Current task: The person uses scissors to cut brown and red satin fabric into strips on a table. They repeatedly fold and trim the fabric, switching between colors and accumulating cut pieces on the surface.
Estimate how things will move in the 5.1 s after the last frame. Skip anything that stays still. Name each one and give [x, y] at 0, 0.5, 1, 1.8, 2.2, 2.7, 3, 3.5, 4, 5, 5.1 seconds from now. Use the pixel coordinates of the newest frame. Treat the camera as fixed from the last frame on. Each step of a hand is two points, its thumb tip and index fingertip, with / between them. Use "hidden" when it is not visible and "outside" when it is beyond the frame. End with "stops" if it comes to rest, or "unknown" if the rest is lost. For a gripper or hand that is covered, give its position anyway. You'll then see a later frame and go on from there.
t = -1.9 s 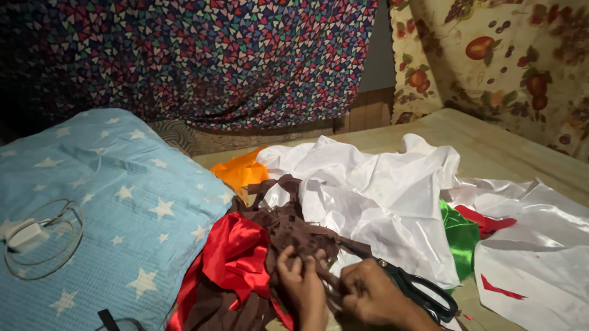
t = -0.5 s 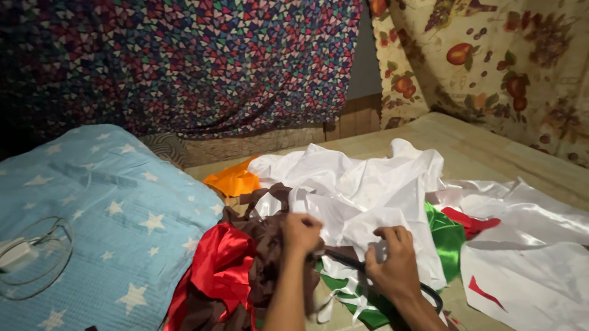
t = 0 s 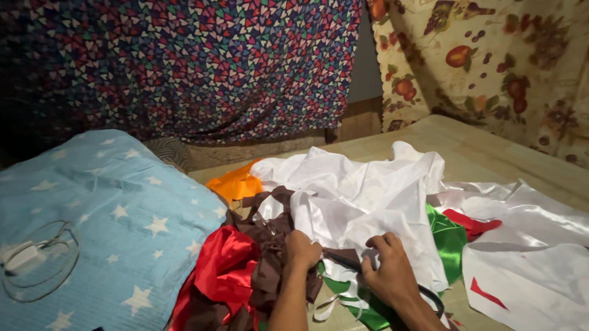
black scissors: [357, 268] hidden hidden hidden hidden hidden hidden [376, 293] [394, 312] [364, 315] [365, 317]
small white satin scrap: [337, 269] [312, 219] [328, 261] [340, 260] [340, 259] [341, 273] [344, 279] [336, 283] [338, 286] [332, 290] [332, 291]
left hand: [318, 244]/[308, 247] [306, 195]/[300, 199] [312, 256]/[319, 251] [314, 260]/[306, 261] [317, 259]/[310, 258] [335, 267]/[329, 267] [346, 274]/[343, 261] [338, 269]/[329, 259] stops
right hand: [365, 257]/[368, 246] [355, 251]/[358, 242] [350, 256]/[350, 242] [359, 244]/[358, 253] [358, 245]/[356, 249] [353, 253]/[348, 245] [352, 256]/[351, 246] [414, 295]/[401, 275] [405, 295]/[399, 282] [394, 301]/[394, 305] [396, 303]/[394, 308]

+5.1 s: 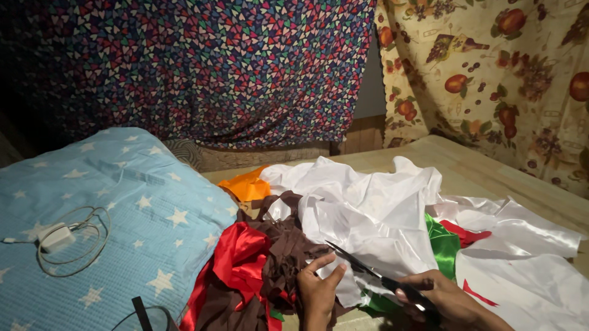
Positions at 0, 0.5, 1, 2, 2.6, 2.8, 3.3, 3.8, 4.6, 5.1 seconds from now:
black scissors: [387, 282] [393, 281] [391, 283] [357, 242] [357, 240] [356, 240] [354, 239] [350, 243] [378, 275] [377, 289]
small white satin scrap: [342, 280] [339, 276] [336, 274] [344, 274] [343, 264] [339, 263] [329, 263] [323, 254] [306, 257] [308, 257]
left hand: [345, 267]/[336, 257] [342, 266]/[331, 262] [343, 271]/[334, 256] [351, 283]/[351, 262] [345, 272]/[334, 252] [326, 263]/[320, 252] [341, 265]/[328, 246] [341, 263]/[334, 248] [323, 255]/[323, 256] [324, 258]/[322, 261]
right hand: [398, 295]/[396, 301] [409, 295]/[402, 294] [409, 290]/[410, 294] [361, 263]/[359, 247] [356, 249]/[352, 246] [354, 251]/[353, 248] [351, 251]/[352, 249] [347, 254]/[349, 249] [381, 303]/[386, 275] [371, 318]/[381, 281]

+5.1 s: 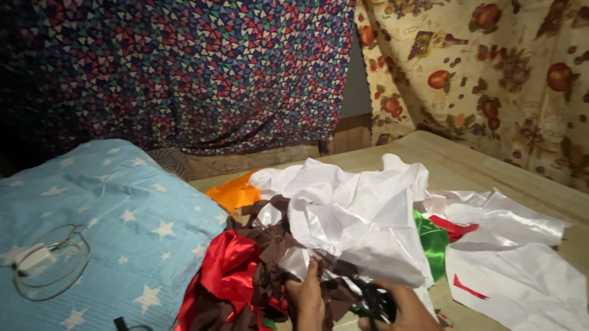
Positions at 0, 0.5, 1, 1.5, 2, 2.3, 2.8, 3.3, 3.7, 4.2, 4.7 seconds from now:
black scissors: [364, 291] [350, 281] [355, 280] [355, 280] [359, 282] [362, 284] [357, 252] [346, 241] [359, 253] [373, 279] [391, 287]
small white satin scrap: [297, 262] [298, 265] [297, 263] [297, 263] [298, 263] [298, 263] [326, 267] [334, 277] [333, 275] [327, 276] [327, 274]
left hand: [313, 263]/[311, 265] [318, 261]/[313, 261] [319, 260]/[311, 258] [319, 258]/[313, 258] [319, 260]/[313, 263] [315, 260]/[308, 263] [335, 280]/[337, 272] [333, 269]/[323, 262] [334, 270]/[330, 260] [331, 268]/[323, 254] [336, 272]/[322, 254]
right hand: [359, 321]/[369, 282] [355, 306]/[359, 291] [360, 300]/[360, 291] [361, 294]/[362, 287] [366, 296]/[363, 293] [367, 297]/[366, 287] [354, 271]/[354, 259] [344, 258]/[345, 246] [357, 263]/[358, 265] [381, 292]/[386, 281] [406, 296]/[403, 298]

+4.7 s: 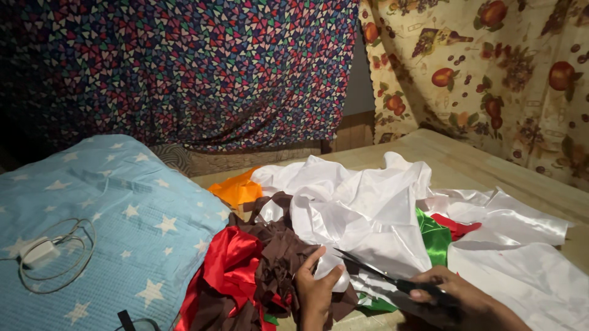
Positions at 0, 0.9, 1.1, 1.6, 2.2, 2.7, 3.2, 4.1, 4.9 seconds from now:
black scissors: [398, 284] [400, 285] [401, 284] [402, 278] [408, 275] [365, 253] [353, 236] [353, 236] [362, 237]
small white satin scrap: [332, 270] [339, 280] [340, 282] [342, 285] [344, 294] [338, 275] [358, 236] hidden hidden
left hand: [342, 268]/[328, 251] [352, 277]/[339, 252] [353, 280]/[342, 253] [355, 285]/[348, 258] [356, 295]/[354, 267] [333, 269]/[324, 251] [331, 266]/[330, 256] [314, 261]/[310, 252] [308, 249]/[307, 246]
right hand: [412, 293]/[409, 295] [421, 299]/[407, 299] [424, 300]/[409, 301] [426, 286]/[411, 291] [431, 283]/[408, 286] [377, 278]/[371, 267] [370, 238]/[369, 231] [333, 282]/[333, 279] [372, 276]/[368, 251]

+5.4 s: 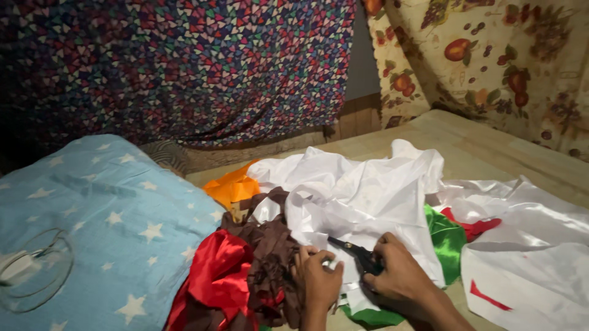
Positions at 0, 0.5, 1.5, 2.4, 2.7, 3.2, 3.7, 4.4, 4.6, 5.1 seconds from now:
black scissors: [361, 255] [397, 219] [361, 252] [393, 231] [394, 234] [384, 232] [377, 230] [399, 243] [394, 232] [392, 230]
large white satin fabric: [357, 202] [352, 227] [362, 213] [352, 214] [351, 215] [347, 213] [347, 213] [348, 217] stops
brown fabric cut into strips: [270, 252] [270, 252] [270, 252] [270, 252] [270, 252] [280, 243] [276, 238] [268, 230] stops
left hand: [341, 265]/[333, 258] [279, 258]/[274, 257] [313, 209]/[299, 194] [293, 255]/[295, 251] [342, 274]/[324, 252] [274, 209]/[271, 203] [260, 203]/[253, 202] [385, 249]/[369, 235] [372, 276]/[357, 262] [309, 262]/[312, 253]
right hand: [371, 279]/[377, 265] [406, 245]/[389, 235] [359, 269]/[365, 267] [384, 243]/[376, 251] [388, 242]/[378, 251] [386, 246]/[377, 256] [378, 248]/[371, 257] [395, 244]/[385, 252] [394, 242]/[387, 252] [382, 251]/[399, 251]

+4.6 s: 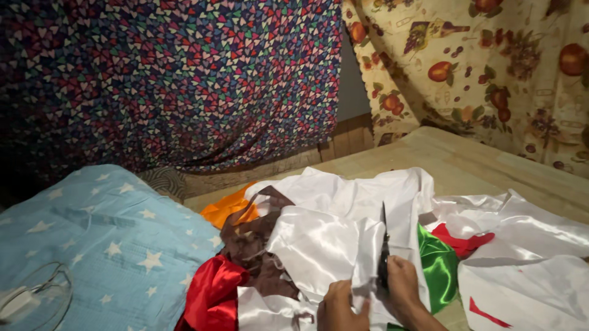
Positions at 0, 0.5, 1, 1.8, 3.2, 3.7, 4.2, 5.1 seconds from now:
black scissors: [384, 248] [376, 248] [372, 244] stops
large white satin fabric: [341, 237] [341, 237] [334, 238] [333, 243] [347, 214] stops
large red satin fabric: [214, 291] [214, 291] [214, 291] [226, 276] [339, 258] [347, 252] [386, 259] [350, 304]
left hand: [368, 294]/[352, 280] [306, 283]/[308, 273] [337, 281]/[332, 275] [224, 271]/[221, 271] [366, 304]/[359, 286] [338, 268]/[315, 248] [375, 290]/[361, 281] [292, 235]/[288, 226]
right hand: [389, 258]/[383, 268] [376, 268]/[394, 267] [351, 284]/[362, 240] [365, 275]/[369, 258] [374, 255]/[376, 251] [382, 249]/[380, 253] [366, 296]/[372, 292] [401, 241]/[395, 241]

